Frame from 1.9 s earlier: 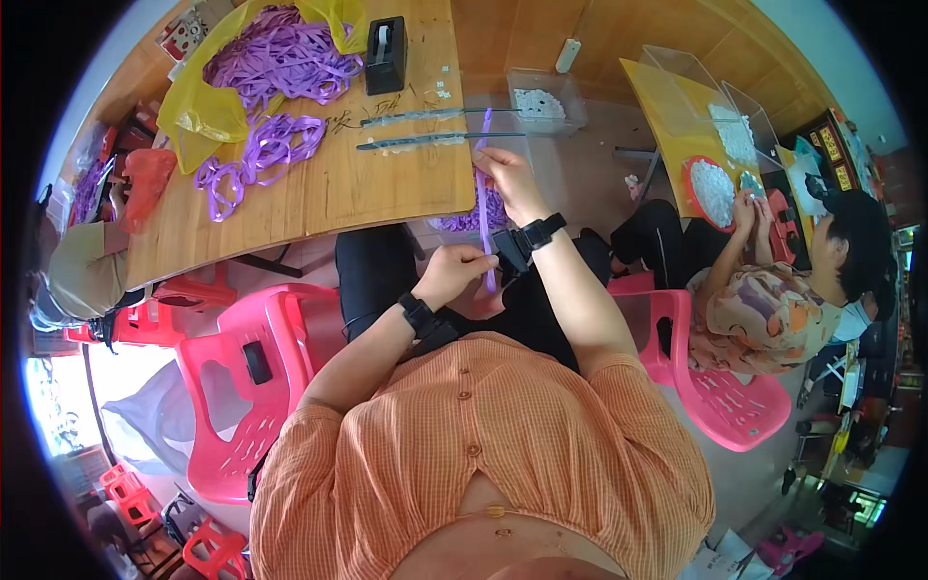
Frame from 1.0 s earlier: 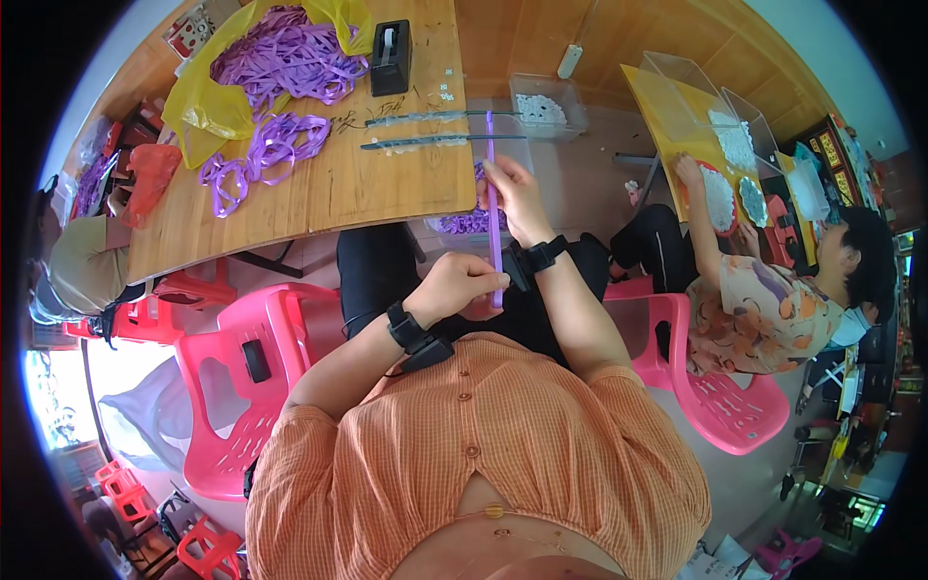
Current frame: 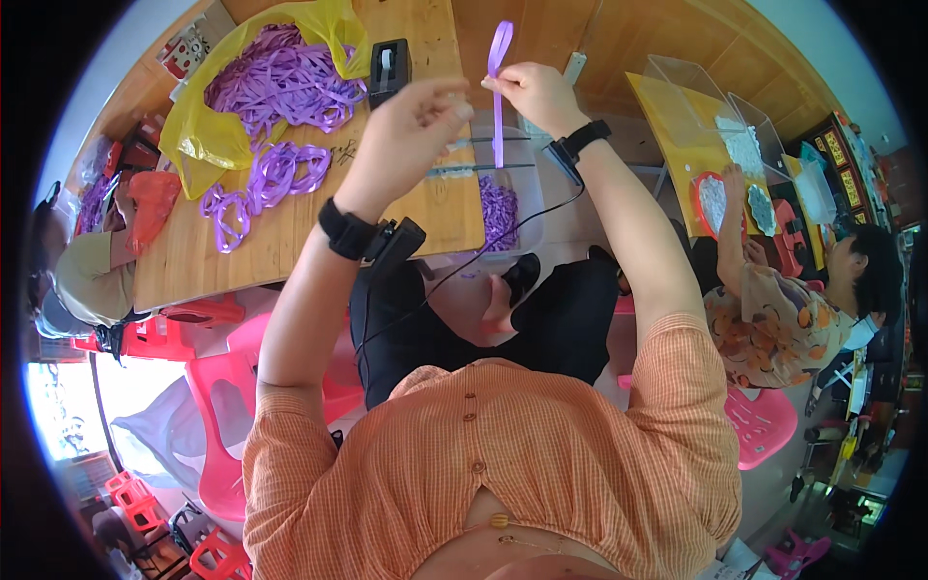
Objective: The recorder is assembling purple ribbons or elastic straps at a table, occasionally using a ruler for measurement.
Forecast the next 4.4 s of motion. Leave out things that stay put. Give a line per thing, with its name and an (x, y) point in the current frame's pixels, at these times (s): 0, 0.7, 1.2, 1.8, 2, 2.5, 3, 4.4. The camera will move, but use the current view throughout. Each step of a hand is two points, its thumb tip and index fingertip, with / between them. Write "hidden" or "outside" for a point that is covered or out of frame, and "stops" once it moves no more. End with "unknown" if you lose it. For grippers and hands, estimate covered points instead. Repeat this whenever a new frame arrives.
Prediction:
purple ribbon strip: (497, 90) (498, 141) (499, 159) (501, 197) (504, 195) (499, 132) (498, 141) (501, 157)
left hand: (463, 109)/(457, 82) (492, 143)/(496, 136) (496, 143)/(496, 137) (488, 141)/(487, 137) (488, 140)/(487, 137) (484, 135)/(483, 131) (486, 133)/(483, 131) (493, 138)/(488, 138)
right hand: (491, 81)/(500, 83) (501, 124)/(505, 136) (486, 182)/(484, 184) (511, 265)/(506, 261) (521, 269)/(514, 252) (495, 112)/(497, 91) (500, 119)/(493, 106) (505, 173)/(492, 180)

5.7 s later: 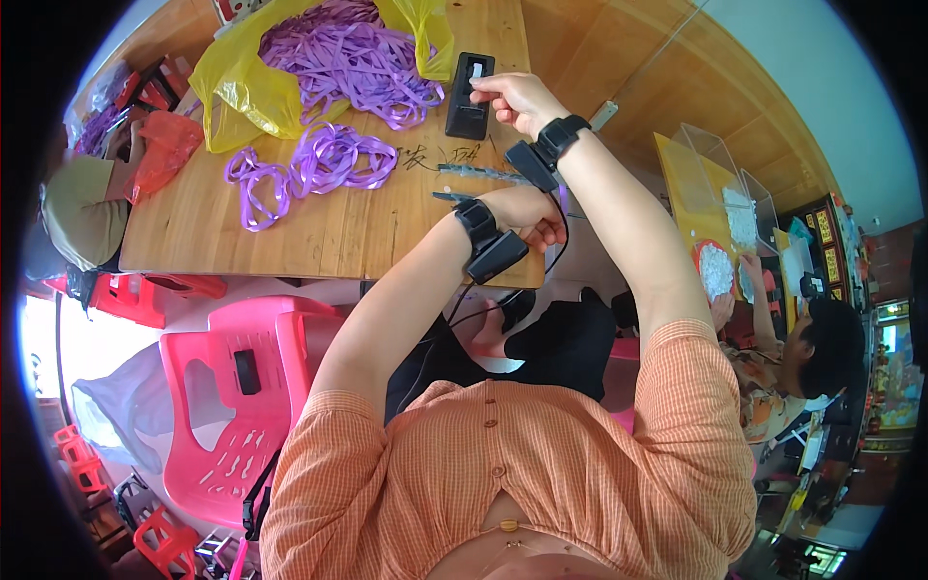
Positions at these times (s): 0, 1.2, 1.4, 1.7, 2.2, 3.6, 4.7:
left hand: (562, 223)/(561, 235) (559, 227)/(558, 225) (556, 224)/(556, 226) (557, 225)/(555, 225) (558, 224)/(555, 225) (554, 225)/(556, 223) (545, 218)/(546, 217)
right hand: (473, 81)/(477, 88) (561, 196)/(567, 191) (558, 198)/(575, 195) (563, 196)/(574, 183) (572, 195)/(555, 201) (573, 189)/(543, 192) (565, 190)/(555, 201)

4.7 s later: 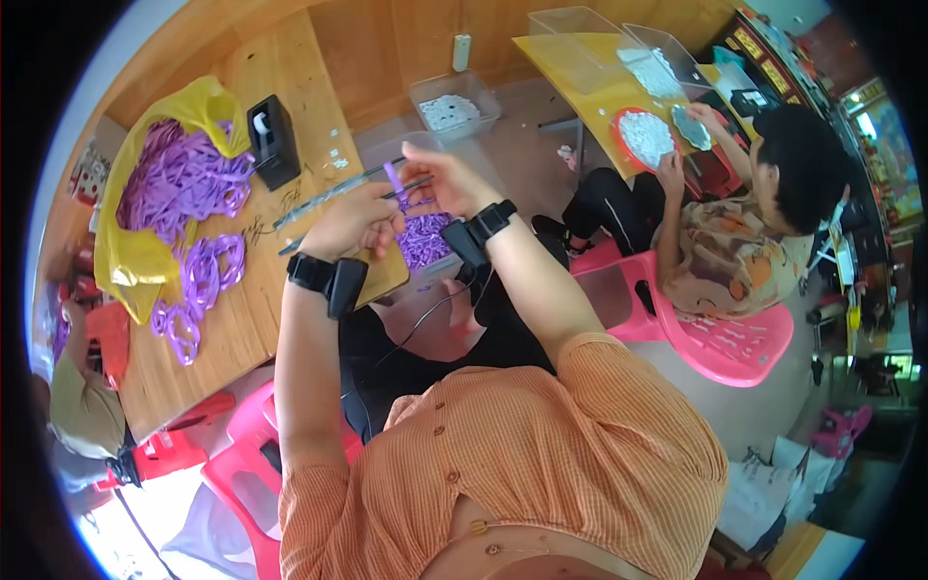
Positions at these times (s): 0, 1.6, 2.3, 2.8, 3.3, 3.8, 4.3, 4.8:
small bunch of purple ribbons: (203, 283) (203, 283) (203, 281) (204, 285) (194, 295) (188, 296) (242, 267) (226, 272)
left hand: (394, 203)/(405, 197) (398, 196)/(408, 183) (226, 256)/(217, 253) (163, 221)/(162, 217) (123, 171)/(129, 177) (120, 138)/(134, 150) (248, 235)/(243, 225) (264, 216)/(255, 220)
right hand: (408, 160)/(407, 175) (462, 174)/(461, 167) (356, 282)/(359, 279) (456, 257)/(455, 252) (529, 315)/(518, 325) stops

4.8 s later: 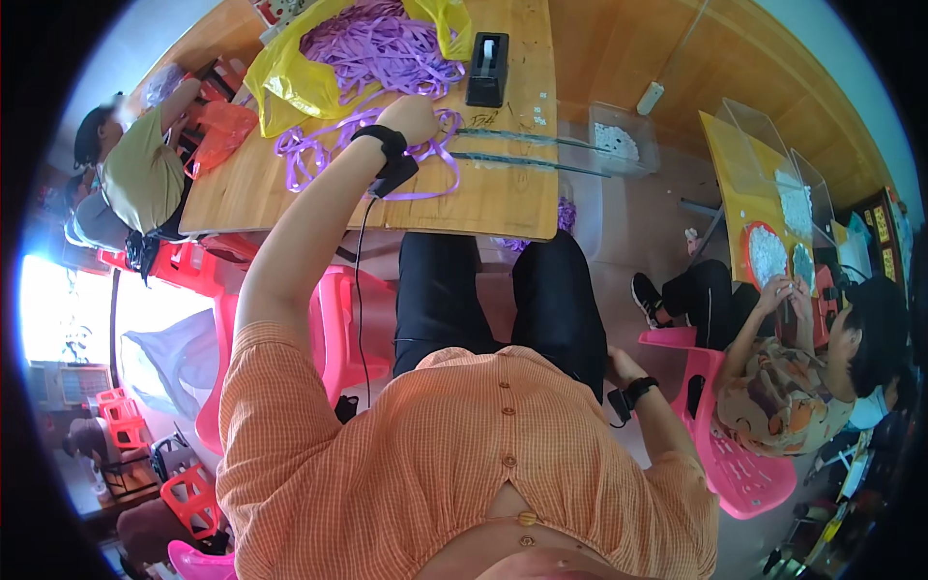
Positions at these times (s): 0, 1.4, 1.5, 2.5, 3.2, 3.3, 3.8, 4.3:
purple ribbon strip: hidden (533, 130) (541, 136) (649, 215) (592, 166) (587, 163) (569, 188) (561, 238)
small bunch of purple ribbons: (380, 145) (431, 145) (436, 149) (377, 136) stops
left hand: (440, 124)/(428, 123) (548, 98)/(527, 97) (547, 110)/(527, 108) (341, 142)/(341, 132) (550, 153)/(560, 147) (561, 155)/(573, 144) (570, 162)/(582, 147) (585, 229)/(594, 215)
right hand: (599, 346)/(584, 349) (556, 145)/(570, 106) (553, 147)/(561, 113) (663, 192)/(656, 176) (596, 155)/(586, 142) (587, 155)/(577, 142) (558, 215)/(552, 225) (546, 288)/(541, 297)

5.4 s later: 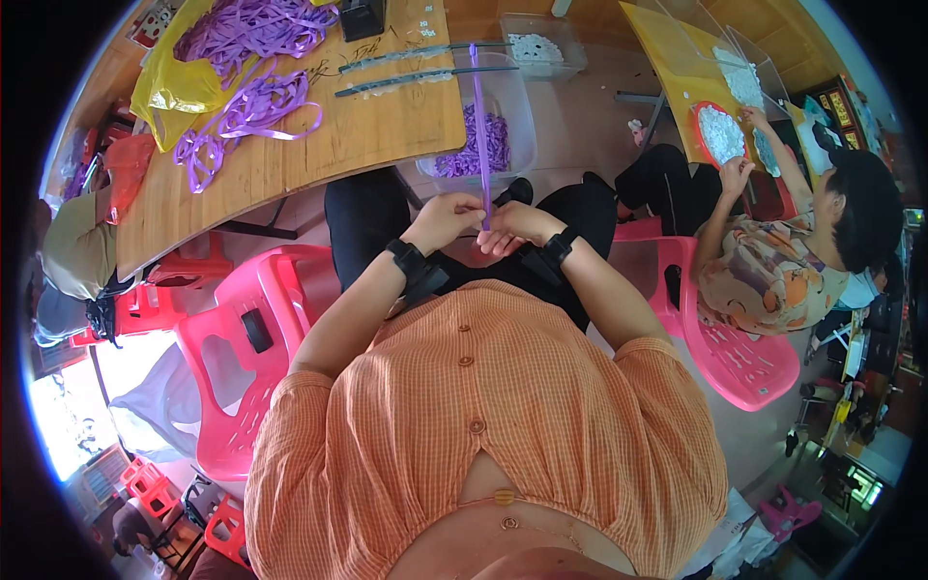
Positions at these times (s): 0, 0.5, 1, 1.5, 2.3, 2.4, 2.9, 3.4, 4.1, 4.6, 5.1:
purple ribbon strip: (481, 138) (480, 137) (483, 148) (487, 149) (496, 128) (489, 104) (471, 18) (474, 58) (471, 24) (474, 58) (471, 74)
left hand: (480, 213)/(480, 209) (488, 207)/(480, 206) (496, 224)/(490, 222) (503, 221)/(498, 229) (513, 205)/(511, 199) (507, 168)/(513, 151) (452, 42)/(452, 35) (467, 51)/(467, 47) stops
right hand: (476, 221)/(484, 241) (499, 186)/(498, 187) (478, 125)/(471, 119) (478, 117)/(470, 105) (499, 120)/(487, 104) (497, 115)/(477, 96) (460, 4)/(471, 8) (474, 52)/(477, 60) outside/(464, 9) (464, 47)/(465, 56) (469, 104)/(464, 109)

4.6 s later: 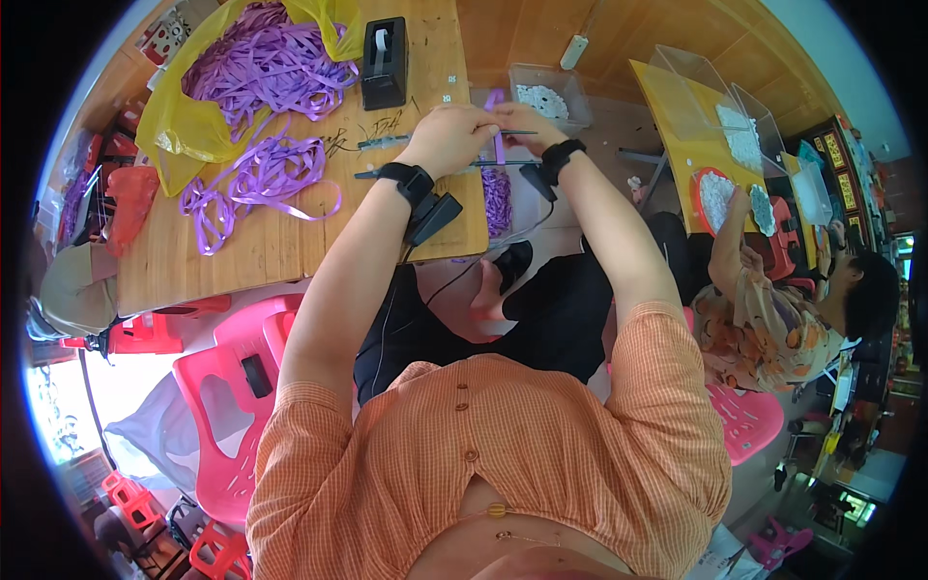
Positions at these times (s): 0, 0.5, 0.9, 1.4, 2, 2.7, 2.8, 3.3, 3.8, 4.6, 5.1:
purple ribbon strip: (497, 133) (494, 152) (496, 187) (506, 193) (502, 119) (502, 147) (501, 146) (499, 148) (499, 146) (503, 143) hidden
left hand: (495, 128)/(496, 124) (494, 126)/(489, 125) (492, 126)/(490, 124) (491, 125)/(487, 126) (477, 111)/(481, 115) (494, 129)/(492, 131) (493, 128)/(487, 127) (494, 125)/(487, 122) (498, 157)/(491, 180) (501, 173)/(501, 190) (516, 161)/(505, 187)
right hand: (486, 117)/(486, 126) (488, 181)/(483, 185) (497, 248)/(497, 253) (516, 272)/(502, 257) (502, 93)/(494, 76) (516, 139)/(502, 130) (505, 157)/(490, 140) (495, 171)/(493, 180) (504, 167)/(498, 176) (385, 52)/(395, 59) (394, 86)/(403, 94)

